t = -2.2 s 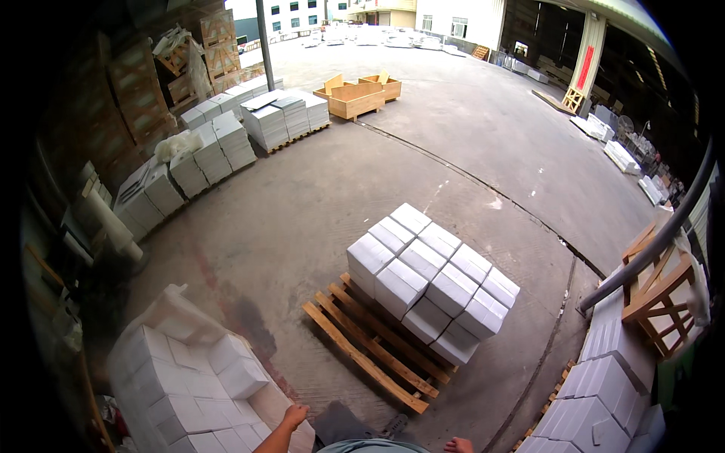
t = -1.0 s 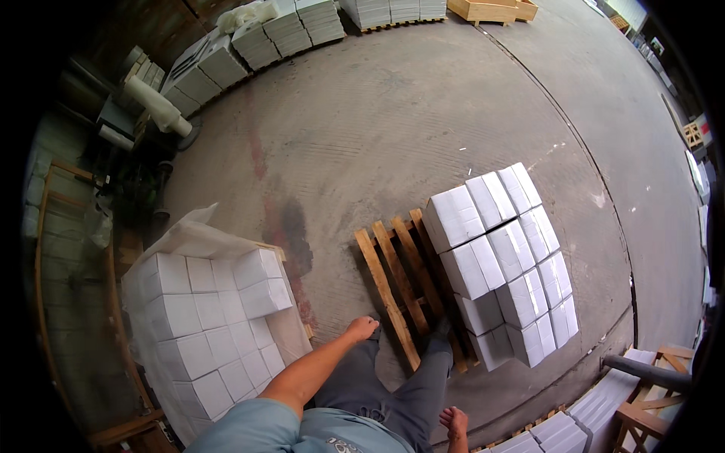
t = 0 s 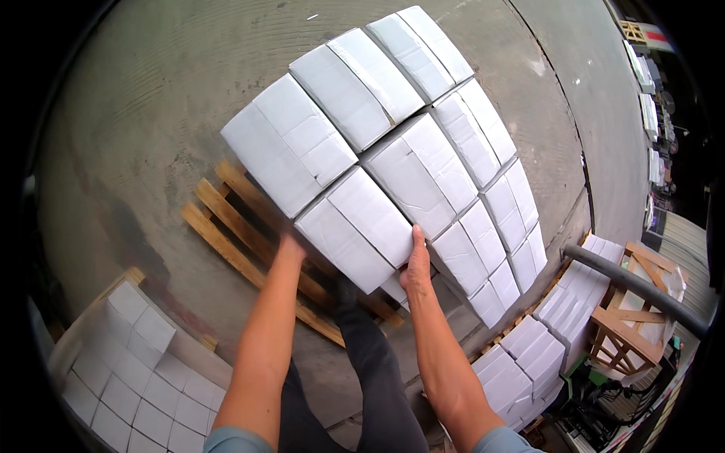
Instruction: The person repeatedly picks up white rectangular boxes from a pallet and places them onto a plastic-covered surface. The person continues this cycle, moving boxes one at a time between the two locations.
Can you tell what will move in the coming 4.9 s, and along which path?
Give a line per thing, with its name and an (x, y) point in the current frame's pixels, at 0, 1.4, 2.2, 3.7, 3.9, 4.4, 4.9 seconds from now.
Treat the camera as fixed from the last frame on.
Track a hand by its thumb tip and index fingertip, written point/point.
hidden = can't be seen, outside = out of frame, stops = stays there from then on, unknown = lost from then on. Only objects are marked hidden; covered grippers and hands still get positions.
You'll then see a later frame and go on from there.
white cardboard box: (353, 230) (246, 386) (182, 376) (181, 364) (175, 368) stops
left hand: (291, 204)/(309, 200) (235, 392)/(236, 382) (193, 386)/(194, 378) (186, 374)/(195, 367) (189, 382)/(198, 380) outside (134, 451)/(121, 451)
right hand: (419, 227)/(407, 229) (294, 341)/(288, 340) (184, 338)/(186, 339) (182, 331)/(191, 331) (177, 330)/(187, 328) (247, 359)/(263, 355) (259, 429)/(266, 423)

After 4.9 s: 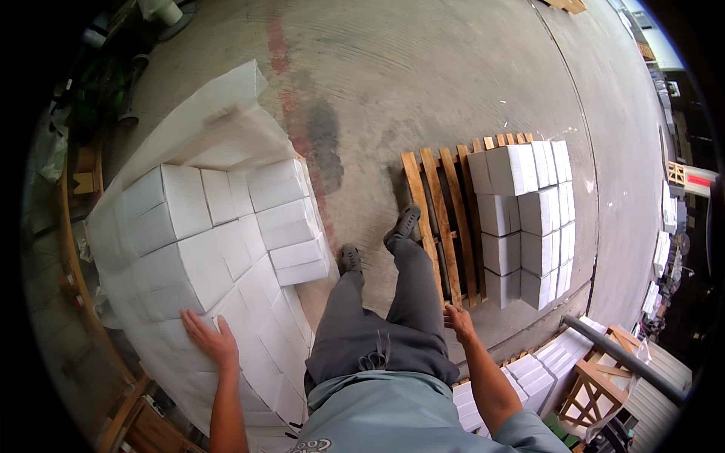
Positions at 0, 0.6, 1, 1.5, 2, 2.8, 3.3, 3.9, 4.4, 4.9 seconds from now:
left hand: (217, 318)/(189, 310) (217, 316)/(189, 310) (215, 314)/(187, 308) (213, 314)/(187, 308) (215, 313)/(188, 309) (372, 392)/(361, 387) (357, 381)/(353, 377) (372, 375)/(370, 374) (410, 364)/(406, 361) (415, 341)/(408, 339)
right hand: (449, 306)/(444, 308) (437, 342)/(432, 343) (438, 345)/(432, 345) (443, 344)/(437, 344) (458, 344)/(452, 344) (497, 333)/(492, 333) (485, 359)/(480, 357) (486, 386)/(480, 384) (497, 381)/(492, 380) (517, 361)/(512, 359)

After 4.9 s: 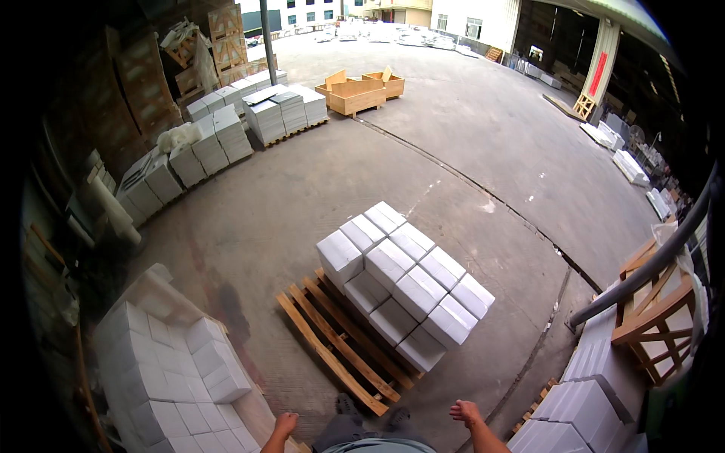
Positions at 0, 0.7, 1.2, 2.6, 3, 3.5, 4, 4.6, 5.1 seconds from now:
white cardboard box: (450, 322) (450, 322) (450, 322) (441, 336) (440, 338) (400, 394) (309, 419) (286, 431) (287, 442)
left hand: (297, 414)/(296, 416) (347, 375)/(343, 379) (411, 338)/(410, 344) (409, 333)/(414, 333) (410, 335)/(415, 338) (369, 411)/(376, 406) (295, 440)/(300, 434) outside/(290, 450) outside
right hand: (458, 401)/(455, 404) (452, 411)/(448, 416) (467, 345)/(465, 350) (466, 330)/(465, 336) (464, 329)/(460, 332) (421, 370)/(420, 373) (320, 388)/(324, 390) (286, 405)/(292, 407) (291, 421)/(297, 427)

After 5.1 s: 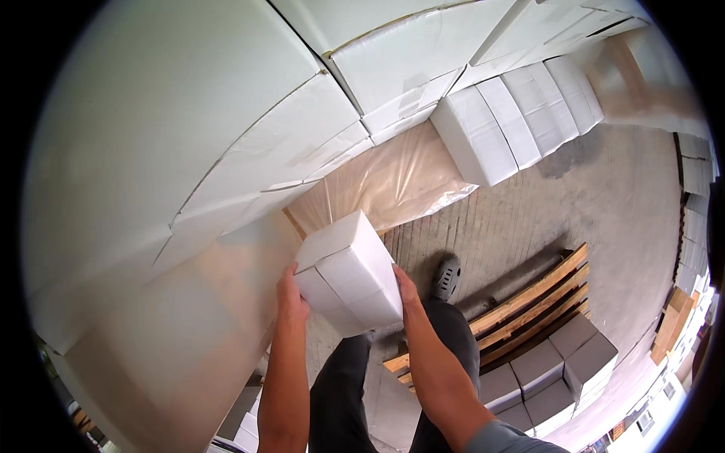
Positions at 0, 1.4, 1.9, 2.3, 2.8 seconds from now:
white cardboard box: (348, 273) (311, 234) stops
left hand: (292, 264)/(301, 263) (320, 294)/(329, 297) unknown
right hand: (394, 267)/(380, 268) (375, 257)/(367, 265) (526, 384)/(512, 382) outside outside

